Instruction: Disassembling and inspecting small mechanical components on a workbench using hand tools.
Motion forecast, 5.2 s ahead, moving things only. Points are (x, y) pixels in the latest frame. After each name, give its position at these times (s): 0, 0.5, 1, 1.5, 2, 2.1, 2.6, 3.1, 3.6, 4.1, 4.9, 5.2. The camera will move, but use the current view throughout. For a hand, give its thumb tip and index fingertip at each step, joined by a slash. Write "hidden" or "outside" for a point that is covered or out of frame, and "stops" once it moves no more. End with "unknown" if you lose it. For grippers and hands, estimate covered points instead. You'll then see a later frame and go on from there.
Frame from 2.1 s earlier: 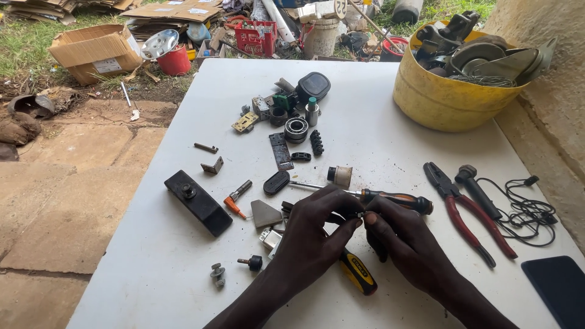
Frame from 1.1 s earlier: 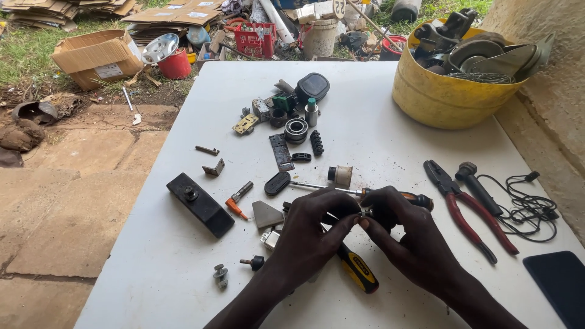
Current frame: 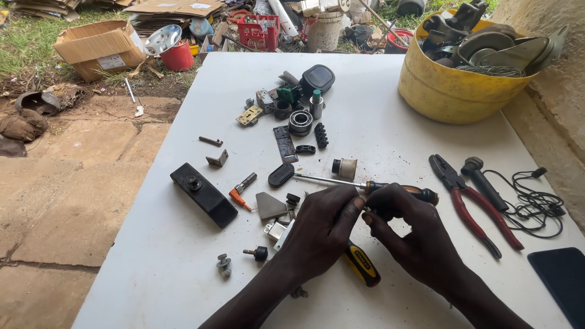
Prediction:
left hand: (359, 199)/(349, 218) (363, 199)/(345, 221) (363, 204)/(356, 209) (363, 201)/(339, 227) (365, 200)/(344, 224) (365, 199)/(346, 226) (365, 200)/(344, 224) (369, 201)/(359, 217) (362, 194)/(347, 220) (368, 204)/(365, 216) (350, 180)/(356, 183) (288, 148)/(299, 149)
right hand: (366, 216)/(368, 212) (364, 219)/(364, 211) (370, 213)/(370, 207) (365, 219)/(362, 213) (364, 222)/(361, 211) (365, 222)/(362, 211) (366, 215)/(367, 210) (365, 214)/(367, 209) (365, 219)/(365, 201) (370, 213)/(374, 219) (441, 48)/(457, 35) (367, 194)/(360, 187)

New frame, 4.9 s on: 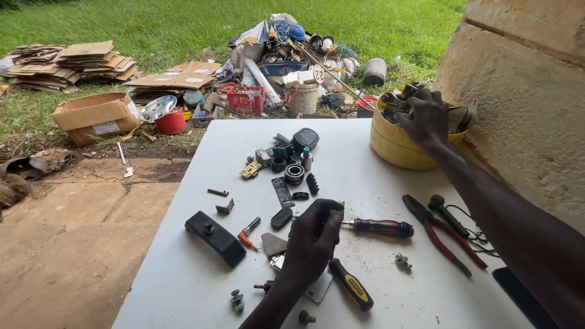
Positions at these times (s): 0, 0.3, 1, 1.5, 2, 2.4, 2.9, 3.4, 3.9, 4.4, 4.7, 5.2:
small silver metal fitting: hidden (303, 292) (311, 269) (345, 226) (347, 221) (348, 221) (350, 223) (349, 228) stops
left hand: (339, 214)/(343, 217) (289, 193)/(297, 193) (299, 196)/(304, 198) (344, 227)/(349, 229) (344, 225)/(347, 222) (345, 226)/(345, 221) (347, 228)/(353, 220) (343, 228)/(339, 234) (345, 225)/(337, 237) (343, 229)/(340, 234) stops
right hand: (395, 116)/(405, 107) (353, 225)/(347, 219) (311, 267)/(310, 272) (347, 234)/(347, 225) (352, 228)/(353, 225) (350, 232)/(349, 223) (351, 233)/(353, 225) (348, 237)/(351, 233) stops

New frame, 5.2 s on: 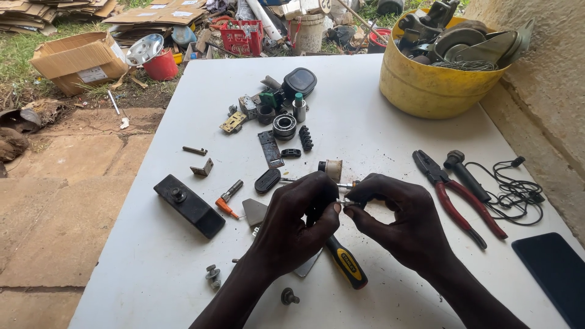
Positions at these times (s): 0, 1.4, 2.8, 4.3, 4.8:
small silver metal fitting: (346, 203) (342, 190) (346, 203) (339, 202) (337, 202)
left hand: (335, 207)/(326, 211) (338, 194)/(341, 183) (346, 221)/(346, 200) (335, 209)/(331, 204) (344, 208)/(348, 190)
right hand: (346, 211)/(347, 202) (354, 201)/(345, 187) (358, 198)/(350, 198) (347, 207)/(337, 189) (348, 203)/(347, 205)

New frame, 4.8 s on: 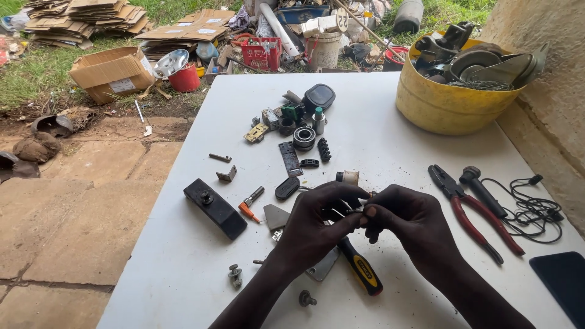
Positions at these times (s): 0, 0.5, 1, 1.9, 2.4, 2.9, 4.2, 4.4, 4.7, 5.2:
metal tube part with orange tip: (249, 205) (249, 205) (249, 205) (260, 183) (340, 203) (355, 208) (368, 200) (363, 202) (366, 197) (372, 205)
left hand: (365, 215)/(369, 197) (358, 213)/(362, 208) (355, 217)/(368, 205) (260, 185)/(259, 185) (342, 194)/(339, 192) (353, 198)/(345, 210) (361, 202)/(359, 206) (350, 195)/(343, 209) (339, 187)/(340, 191) (363, 216)/(369, 207)
right hand: (369, 210)/(367, 213) (366, 210)/(362, 217) (364, 215)/(355, 217) (367, 211)/(374, 219) (383, 209)/(375, 198) (356, 221)/(353, 223) (372, 203)/(367, 218) (366, 208)/(347, 206) (374, 200)/(366, 210) (373, 201)/(375, 209)

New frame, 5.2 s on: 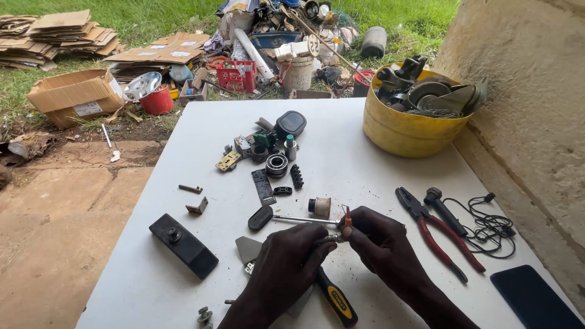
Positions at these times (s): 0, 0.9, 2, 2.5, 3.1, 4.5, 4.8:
metal tube part with orange tip: (340, 234) (447, 58) hidden hidden hidden hidden hidden
left hand: (332, 245)/(338, 236) (318, 246)/(311, 206) (320, 247)/(313, 211) (320, 253)/(309, 240) stops
right hand: (342, 229)/(344, 236) (458, 53)/(458, 53) (457, 35)/(443, 38) (439, 74)/(431, 68) (307, 124)/(294, 110) (269, 173)/(270, 165) (270, 173)/(250, 159)

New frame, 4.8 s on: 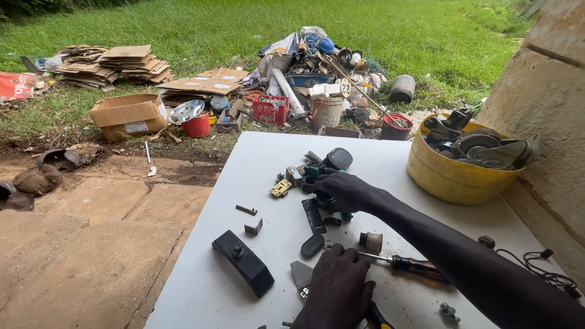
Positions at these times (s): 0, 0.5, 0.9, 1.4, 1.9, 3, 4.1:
steel ball bearing: (325, 198) (383, 152) (490, 118) hidden hidden hidden hidden
left hand: (375, 285)/(363, 273) (374, 285)/(363, 279) (366, 290)/(354, 275) (369, 289)/(355, 277) (377, 273)/(377, 251) (392, 280)/(389, 276) (398, 272)/(398, 273)
right hand: (322, 204)/(304, 189) (380, 163)/(376, 148) (488, 124)/(493, 105) (495, 104)/(483, 95) (442, 240)/(443, 241) (395, 268)/(395, 273) (404, 267)/(396, 285)

